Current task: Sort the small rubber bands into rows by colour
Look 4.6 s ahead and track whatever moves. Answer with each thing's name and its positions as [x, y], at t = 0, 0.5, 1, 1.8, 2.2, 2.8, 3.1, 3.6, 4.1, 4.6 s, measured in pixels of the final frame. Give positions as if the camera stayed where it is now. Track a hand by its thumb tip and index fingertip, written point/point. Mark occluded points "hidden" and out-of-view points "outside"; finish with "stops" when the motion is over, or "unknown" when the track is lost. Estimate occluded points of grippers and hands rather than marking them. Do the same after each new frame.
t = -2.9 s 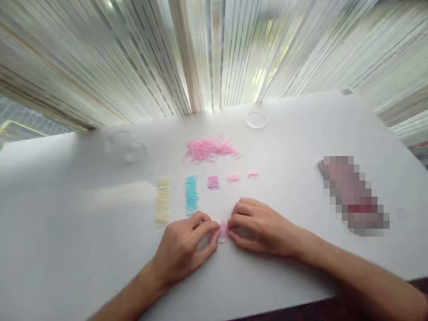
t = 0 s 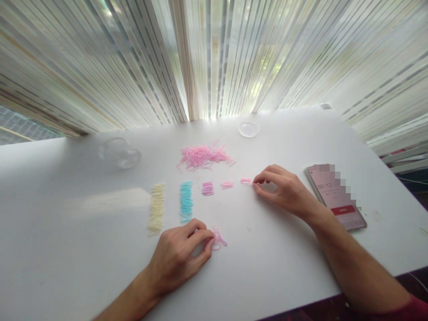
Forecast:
pink rubber band: hidden hidden hidden [222, 235] [244, 191] [248, 183] [246, 184] [245, 185] hidden hidden
light purple rubber band: hidden hidden hidden hidden [220, 223] [220, 223] [220, 223] [220, 223] [221, 226] [229, 212]
right hand: [258, 184]/[255, 186] [258, 183]/[255, 185] [254, 185]/[252, 188] [227, 236]/[223, 237] [247, 191]/[247, 194] [254, 182]/[255, 185] [251, 181]/[252, 184] [244, 204]/[241, 207] [226, 222]/[226, 224] [233, 210]/[231, 212]

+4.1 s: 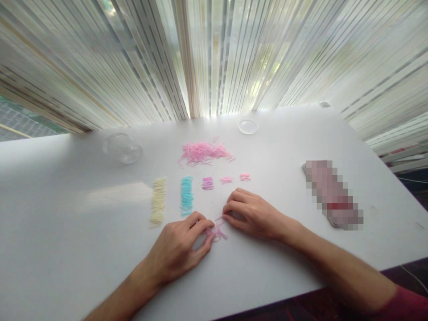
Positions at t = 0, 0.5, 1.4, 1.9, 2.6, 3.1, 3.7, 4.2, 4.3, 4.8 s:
light purple rubber band: [220, 218] [228, 205] [228, 186] [227, 185] [225, 190] [227, 192] [218, 221] [214, 223] [215, 222] [208, 195]
left hand: [210, 234]/[214, 229] [211, 234]/[215, 234] [211, 234]/[215, 234] [211, 234]/[214, 235] [212, 232]/[215, 234] [211, 234]/[215, 234] [209, 230]/[210, 223] [204, 227]/[210, 222] [205, 226]/[210, 220] [198, 200]/[201, 196]
right hand: [225, 216]/[225, 218] [232, 204]/[230, 206] [236, 185]/[234, 189] [235, 183]/[233, 187] [234, 189]/[231, 193] [238, 189]/[235, 193] [231, 226]/[224, 228] [223, 224]/[220, 222] [223, 223]/[220, 221] [226, 204]/[223, 204]

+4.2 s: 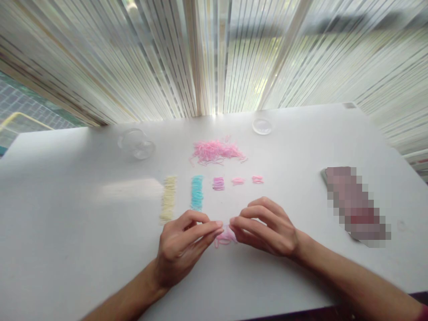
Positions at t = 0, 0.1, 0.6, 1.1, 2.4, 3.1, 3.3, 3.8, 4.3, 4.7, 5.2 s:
light purple rubber band: [226, 226] [226, 225] [219, 195] [220, 189] [220, 192] hidden hidden hidden hidden hidden hidden
pale pink rubber band: hidden hidden hidden hidden [243, 200] [242, 184] [240, 184] [243, 184] [240, 185] hidden hidden
left hand: [215, 229]/[222, 225] [215, 228]/[221, 223] [209, 200]/[212, 196] [213, 190]/[213, 186] [221, 235]/[225, 234] [220, 234]/[225, 234] [220, 234]/[225, 235] [220, 234]/[225, 235] [218, 230]/[221, 229] [219, 230]/[223, 227] [217, 227]/[220, 224]
right hand: [234, 228]/[232, 226] [235, 226]/[233, 225] [239, 207]/[235, 206] [242, 208]/[238, 209] [251, 201]/[247, 204] [250, 187]/[246, 190] [247, 184]/[245, 188] [252, 183]/[247, 186] [235, 226]/[232, 218] [235, 224]/[233, 226] [236, 220]/[233, 223]

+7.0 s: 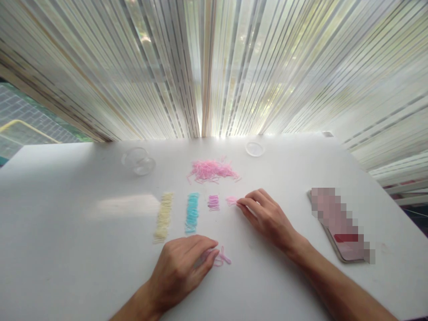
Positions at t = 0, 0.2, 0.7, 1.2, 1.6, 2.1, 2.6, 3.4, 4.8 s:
left hand: [214, 251]/[218, 247] [214, 251]/[218, 247] [212, 251]/[219, 249] [211, 258]/[213, 255] [215, 261]/[219, 254] [218, 261]/[220, 262] [216, 259]/[219, 260] [212, 253]/[216, 253] [216, 254]/[219, 257]
right hand: [242, 204]/[238, 207] [241, 204]/[237, 207] [242, 212]/[238, 214] [229, 262]/[231, 260] [234, 254]/[231, 259] [232, 262]/[229, 265] [235, 259]/[232, 262] [231, 255]/[228, 253] [229, 215]/[226, 218]

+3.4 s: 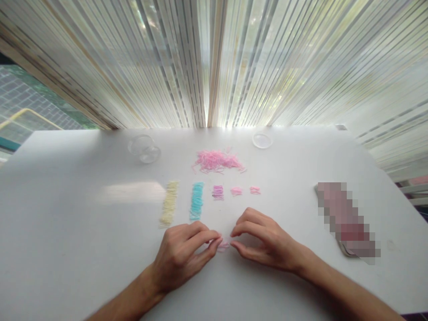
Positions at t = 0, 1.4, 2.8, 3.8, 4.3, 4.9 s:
left hand: [216, 240]/[220, 239] [220, 241]/[223, 243] [213, 243]/[216, 246] [222, 250]/[221, 249] [219, 244]/[219, 246] [218, 241]/[219, 244]
right hand: [235, 242]/[232, 240] [234, 204]/[231, 208] [230, 243]/[227, 245] [234, 246]/[231, 249] [234, 246]/[231, 245] [233, 241]/[229, 243]

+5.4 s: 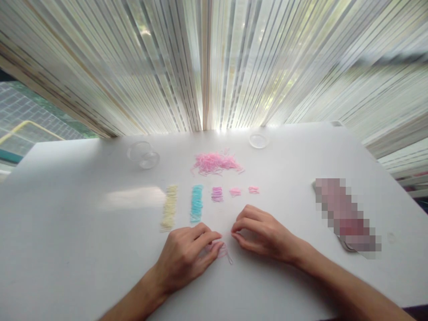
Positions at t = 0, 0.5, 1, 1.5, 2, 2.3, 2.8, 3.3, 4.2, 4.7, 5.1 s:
pink rubber band: [230, 234] [257, 192] [259, 193] [258, 194] [257, 194] [257, 195] [256, 193] [253, 192] [254, 194] hidden hidden
left hand: [218, 242]/[221, 241] [218, 242]/[221, 241] [218, 244]/[221, 242] [218, 243]/[221, 241] [217, 243]/[220, 242] [218, 244]/[221, 243] [218, 245]/[221, 243] [218, 244]/[221, 244] [209, 249]/[211, 250] [213, 249]/[216, 252] [214, 248]/[216, 251]
right hand: [237, 232]/[234, 234] [263, 192]/[260, 194] [265, 193]/[263, 194] [264, 194]/[263, 196] [263, 195]/[263, 197] [264, 196]/[264, 198] [262, 195]/[262, 197] [255, 194]/[253, 189] [227, 266]/[232, 256] [224, 253]/[222, 252] [223, 254]/[223, 252]

